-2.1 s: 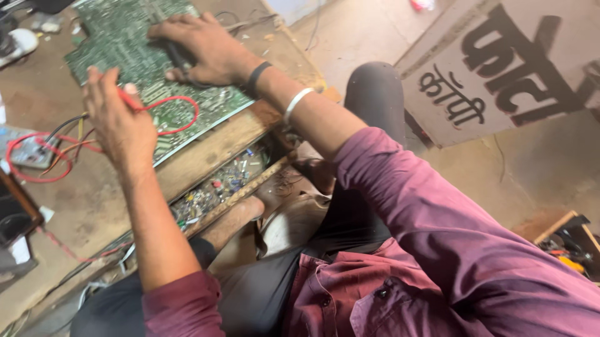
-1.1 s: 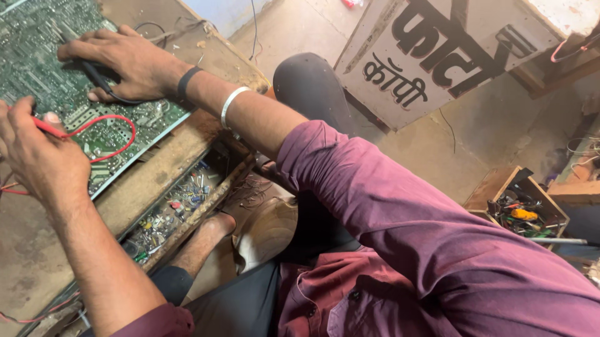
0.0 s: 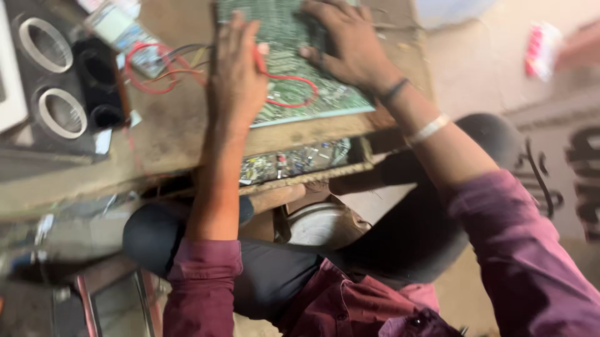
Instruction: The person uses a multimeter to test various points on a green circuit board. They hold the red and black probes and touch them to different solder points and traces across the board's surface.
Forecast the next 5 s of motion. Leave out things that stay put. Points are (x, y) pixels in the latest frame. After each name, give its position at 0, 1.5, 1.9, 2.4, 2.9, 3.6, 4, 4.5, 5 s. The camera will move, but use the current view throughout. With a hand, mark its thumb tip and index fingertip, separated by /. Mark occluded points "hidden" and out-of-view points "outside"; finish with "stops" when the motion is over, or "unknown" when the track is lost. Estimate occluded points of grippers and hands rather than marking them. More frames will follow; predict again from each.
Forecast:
red multimeter probe: (259, 60) (255, 111) (255, 120) (253, 120) (246, 119) (249, 120) (247, 120) (248, 119) (247, 113)
black multimeter probe: (319, 36) (331, 110) (330, 107) (326, 112) (321, 114) (331, 105) (329, 105) (329, 105) (325, 99)
large green circuit board: (292, 47) (283, 50) (278, 50) stops
left hand: (259, 50)/(253, 25) (266, 104)/(253, 76) (268, 106)/(264, 89) (266, 104)/(266, 90) (263, 105)/(267, 92) (266, 104)/(266, 94) (265, 103)/(266, 93) (264, 103)/(265, 92) (263, 98)/(266, 90)
right hand: (302, 55)/(305, 13) (323, 112)/(326, 97) (323, 111)/(326, 101) (317, 121)/(318, 107) (312, 125)/(306, 112) (317, 111)/(317, 104) (316, 111)/(317, 104) (317, 111)/(317, 103) (312, 105)/(310, 95)

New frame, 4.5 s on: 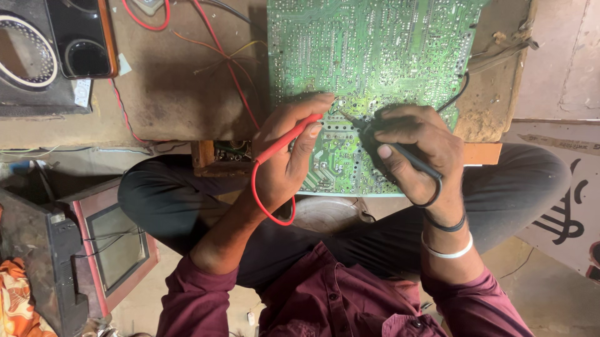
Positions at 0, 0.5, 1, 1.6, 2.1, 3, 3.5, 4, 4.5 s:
red multimeter probe: (290, 138) (290, 127) (296, 84) (298, 69) stops
black multimeter probe: (397, 147) (397, 142) (430, 114) stops
left hand: (317, 123)/(322, 106) (317, 113)/(323, 101) (325, 88)/(332, 87) (330, 70)/(339, 71) (332, 72)/(340, 75) (335, 76)/(343, 77) (334, 75)/(343, 76) (333, 71)/(340, 69) (331, 72)/(341, 68)
right hand: (379, 148)/(383, 138) (378, 144)/(378, 129) (404, 115)/(409, 106) (412, 104)/(399, 92) (407, 103)/(395, 93) (405, 106)/(394, 97) (406, 106)/(395, 93) (412, 100)/(399, 88) (407, 99)/(397, 86)

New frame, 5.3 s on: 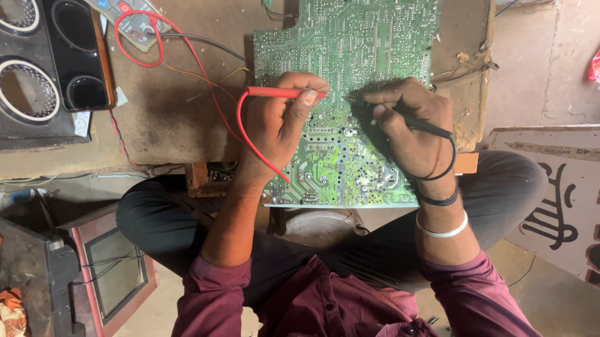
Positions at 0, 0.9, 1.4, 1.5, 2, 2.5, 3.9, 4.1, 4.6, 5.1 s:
black multimeter probe: (406, 119) (402, 120) (410, 123) (406, 124) (388, 101) (386, 105) (383, 73) stops
right hand: (384, 110)/(372, 97) (381, 113)/(371, 100) (389, 115)/(379, 101) (387, 117)/(378, 99) (379, 110)/(381, 85) (381, 112)/(371, 85) (384, 87)/(381, 61) stops

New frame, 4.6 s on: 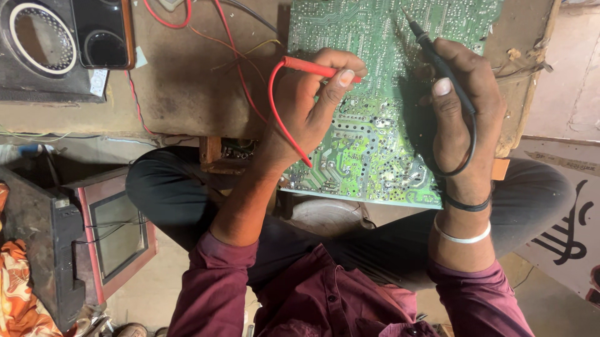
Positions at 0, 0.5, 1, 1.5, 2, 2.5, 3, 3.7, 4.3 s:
red multimeter probe: (320, 70) (322, 69) (290, 50) (266, 56) (225, 36) (250, 42) (269, 42) (241, 36) (255, 45)
left hand: (350, 72)/(360, 69) (351, 71)/(360, 67) (314, 50)/(339, 51) (283, 55)/(314, 57) (217, 27)/(257, 24) (243, 42)/outside (276, 38)/(282, 5) (239, 30)/outside (274, 29)/(280, 8)

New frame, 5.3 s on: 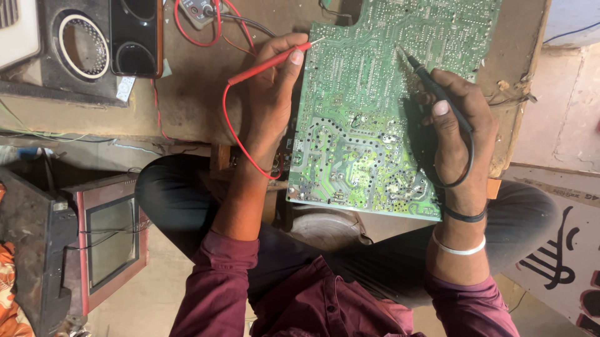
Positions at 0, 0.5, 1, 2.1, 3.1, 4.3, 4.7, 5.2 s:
red multimeter probe: (271, 63) (273, 63) (273, 65) (271, 65) (258, 60) stops
black multimeter probe: (436, 91) (437, 91) (430, 105) (433, 104) (432, 103) (432, 112) stops
left hand: (298, 54)/(301, 40) (302, 54)/(302, 41) (302, 57)/(302, 42) (297, 56)/(298, 41) (271, 49)/(289, 38) (280, 50)/(290, 40) (286, 51)/(294, 41) (286, 51)/(293, 42)
right hand: (436, 100)/(436, 80) (434, 101)/(435, 80) (427, 109)/(431, 94) (429, 104)/(430, 93) (428, 107)/(431, 96) (430, 108)/(424, 98) stops

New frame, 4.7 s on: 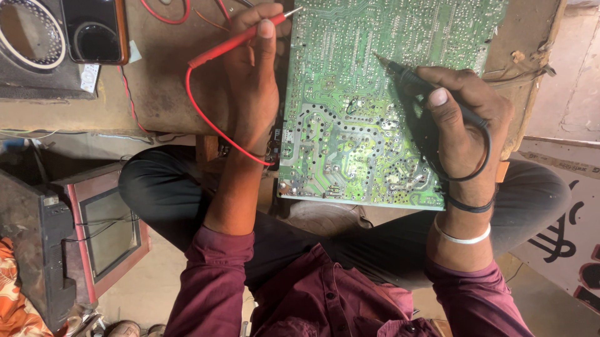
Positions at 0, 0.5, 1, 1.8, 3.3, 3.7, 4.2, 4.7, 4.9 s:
red multimeter probe: (239, 39) (239, 40) (241, 42) (239, 39) (244, 41) (247, 43) stops
black multimeter probe: (433, 92) (431, 92) (431, 94) (431, 92) (432, 92) (432, 91) (433, 90) (445, 87) (502, 71)
large green circuit board: (385, 69) (385, 69) (385, 69) (385, 69) (385, 69) (385, 69) (385, 69) (391, 82) (394, 81)
left hand: (265, 27)/(275, 14) (265, 27)/(274, 15) (268, 29)/(278, 15) (269, 27)/(279, 14) (274, 28)/(281, 16) (278, 30)/(284, 17) stops
right hand: (433, 91)/(427, 76) (430, 90)/(426, 78) (430, 93)/(425, 77) (430, 90)/(426, 78) (430, 92)/(424, 76) (431, 89)/(423, 73) (431, 89)/(423, 72) (443, 89)/(437, 67) (496, 71)/(498, 36)

